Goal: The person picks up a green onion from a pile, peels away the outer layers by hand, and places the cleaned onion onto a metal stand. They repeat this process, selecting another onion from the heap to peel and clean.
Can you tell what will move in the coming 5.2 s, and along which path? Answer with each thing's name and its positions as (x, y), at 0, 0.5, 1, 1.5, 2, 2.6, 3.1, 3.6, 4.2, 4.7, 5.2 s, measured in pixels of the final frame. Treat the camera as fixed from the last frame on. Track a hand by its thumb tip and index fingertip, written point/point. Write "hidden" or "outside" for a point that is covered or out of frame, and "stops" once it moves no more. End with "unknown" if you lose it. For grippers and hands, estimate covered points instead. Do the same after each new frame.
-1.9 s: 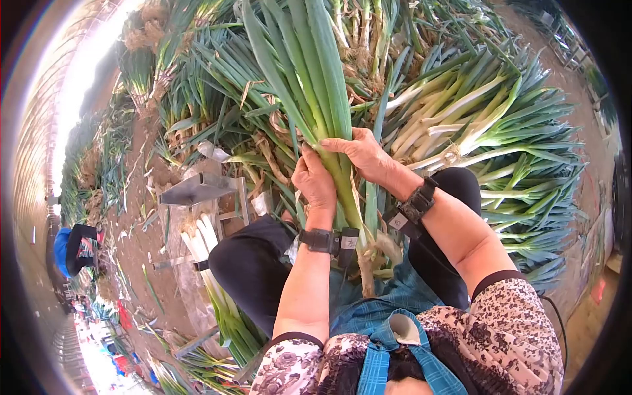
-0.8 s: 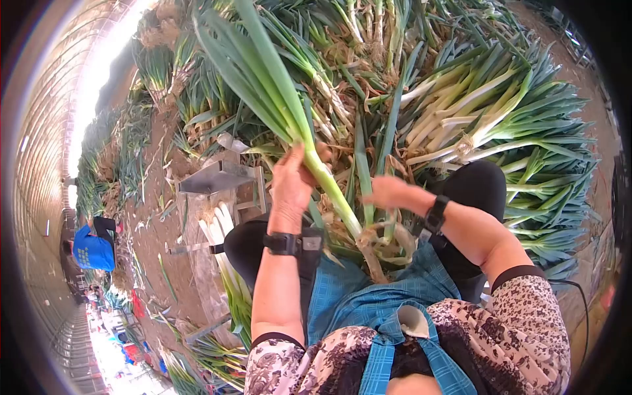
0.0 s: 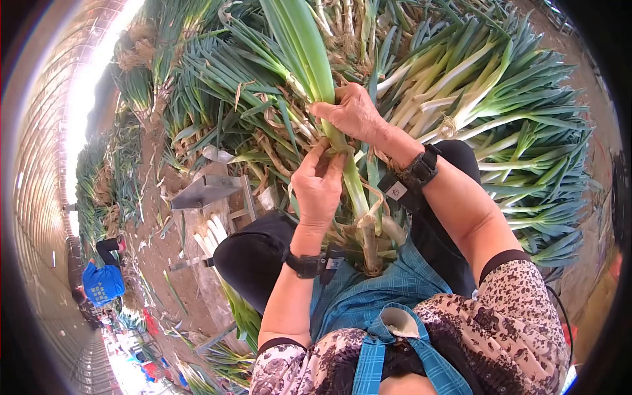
long green onion with thick white stalk: (335, 136) (355, 109) (345, 120) (354, 120) (352, 122) (337, 134) (338, 136) (342, 137) (355, 124) (381, 101) (402, 100)
left hand: (340, 156)/(336, 144) (358, 209)/(355, 205) (349, 152)/(352, 152) (359, 174)/(359, 171) (352, 175)/(364, 175) (348, 213)/(343, 214) (352, 165)/(340, 157) (341, 158)/(337, 159) (362, 202)/(353, 203) (372, 197)/(358, 171) (380, 186)/(386, 194)
right hand: (314, 110)/(324, 113) (340, 86)/(345, 92) (338, 79)/(324, 92) (352, 74)/(333, 85) (351, 77)/(329, 89) (321, 113)/(317, 117) (315, 128)/(336, 110) (317, 122)/(340, 103) (329, 93)/(352, 83) (362, 59)/(374, 62) (415, 36)/(391, 55)

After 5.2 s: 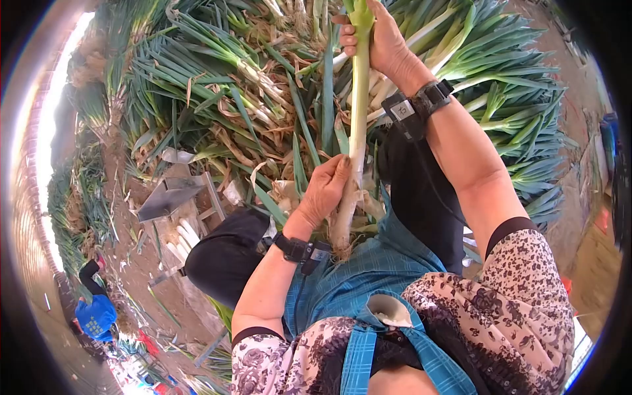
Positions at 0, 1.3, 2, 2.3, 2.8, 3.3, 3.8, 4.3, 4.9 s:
long green onion with thick white stalk: (361, 64) (396, 70) (241, 10) (195, 106) (223, 168) (257, 199) (225, 229) (232, 222) (204, 219)
left hand: (347, 160)/(355, 168) (338, 250)/(343, 255) (246, 139)/(188, 118) (124, 137)/(140, 105) (130, 189)/(141, 134) (134, 238)/(156, 186) (136, 271)/(149, 217) (134, 270)/(140, 217) (108, 277)/(120, 217)
right hand: outside/(345, 19) (411, 12)/(397, 28) (237, 32)/(255, 11) (338, 42)/(337, 42) (412, 158)/(419, 123) (364, 188)/(367, 181) (419, 146)/(407, 150) (420, 167)/(421, 146) (463, 147)/(466, 143)

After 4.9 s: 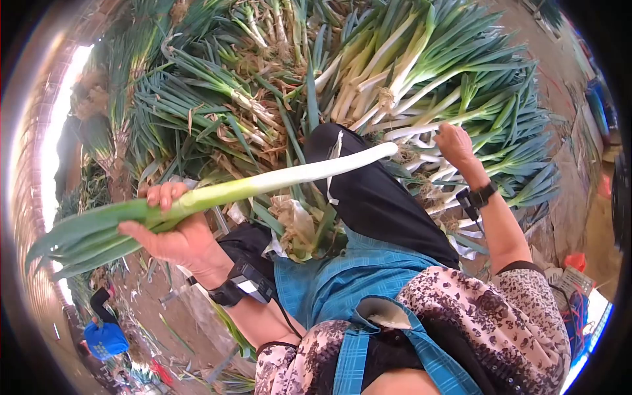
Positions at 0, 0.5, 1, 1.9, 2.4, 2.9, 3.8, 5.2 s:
long green onion with thick white stalk: (205, 197) (203, 190) (205, 190) (172, 215) (198, 211) (212, 208) (215, 217) (261, 166)
left hand: (123, 238)/(139, 195) (164, 213)/(150, 179) (176, 216)/(151, 184) (172, 203)/(154, 204) (167, 219)/(164, 206) (159, 213)/(159, 201) (140, 242)/(154, 228) (153, 156)/(207, 136)
right hand: (435, 134)/(438, 130) (331, 166)/(334, 156) (350, 172)/(352, 165) (324, 158)/(323, 157) (358, 124)/(355, 131) (403, 127)/(410, 114) (435, 113)/(436, 114) (451, 211)/(450, 193)

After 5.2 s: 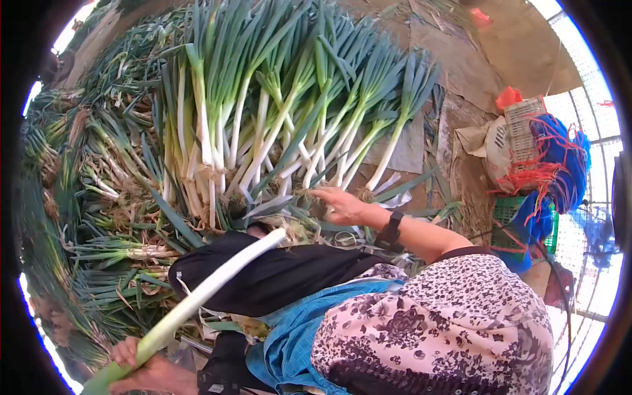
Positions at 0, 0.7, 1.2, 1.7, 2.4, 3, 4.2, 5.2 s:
long green onion with thick white stalk: (153, 341) (396, 105) (396, 128) stops
green onion with brownish outer skin: (128, 253) (128, 253) (128, 253) (138, 248) (170, 314) (170, 300) (152, 313) (140, 271)
left hand: (112, 387)/(117, 356) (177, 269)/(169, 268) (243, 304)/(240, 308) (210, 325)/(201, 316) (164, 299)/(171, 291) (153, 305)/(155, 297) (109, 319)/(111, 312) (150, 299)/(146, 303)
right hand: (326, 213)/(312, 199) (352, 186)/(353, 187) (149, 158)/(154, 155) (180, 251)/(181, 247) (240, 348)/(242, 326) (187, 301)/(200, 302) (126, 314)/(132, 318) (113, 267)/(117, 269)

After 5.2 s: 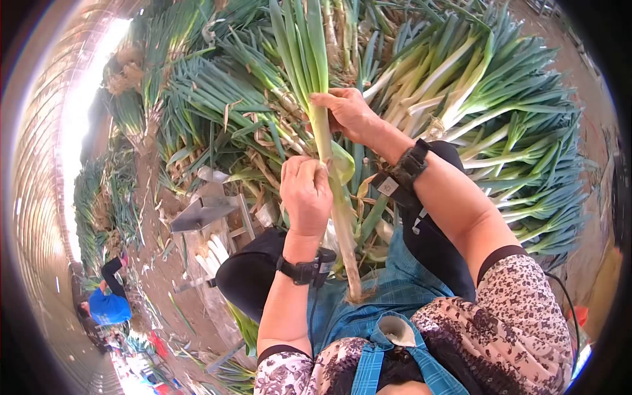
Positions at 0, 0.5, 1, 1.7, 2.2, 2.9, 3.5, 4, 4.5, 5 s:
green onion with brownish outer skin: (321, 128) (337, 127) (351, 122) (402, 101) (394, 104) (387, 114) (392, 107) (501, 75) hidden hidden
left hand: (323, 166)/(318, 165) (318, 152)/(321, 139) (355, 235)/(358, 237) (440, 245)/(434, 220) (353, 285)/(351, 287) (339, 240)/(360, 252) (327, 252)/(299, 239) (315, 227)/(314, 231) (337, 233)/(331, 224) (328, 224)/(323, 208)
right hand: (313, 95)/(308, 101) (333, 80)/(317, 93) (350, 61)/(325, 77) (428, 50)/(416, 52) (415, 41)/(399, 43) (406, 65)/(391, 68) (413, 63)/(405, 68) (515, 70)/(510, 72) (543, 140)/(543, 139) (310, 109)/(314, 108)

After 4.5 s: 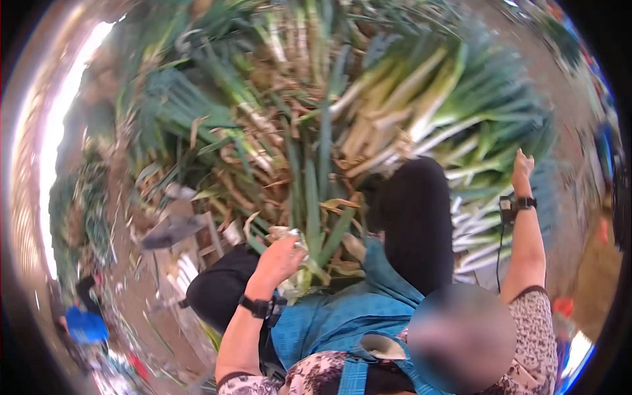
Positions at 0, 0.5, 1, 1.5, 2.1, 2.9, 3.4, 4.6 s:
green onion with dry tan sheath: (242, 99) (242, 99) (231, 107) (260, 182) (271, 186) (312, 136) (308, 141) (291, 158)
left hand: (304, 252)/(297, 243) (292, 243)/(287, 227) (270, 245)/(261, 226) (253, 167)/(261, 167) (253, 169)/(257, 169) (297, 160)/(303, 162) (302, 161)/(304, 168) (297, 170)/(293, 174)
right hand: (515, 147)/(515, 145) (276, 125)/(280, 123) (263, 155)/(268, 157) (315, 292)/(321, 289) (290, 208)/(300, 209) (290, 111)/(286, 120) (292, 105)/(284, 119) (269, 137)/(277, 123)

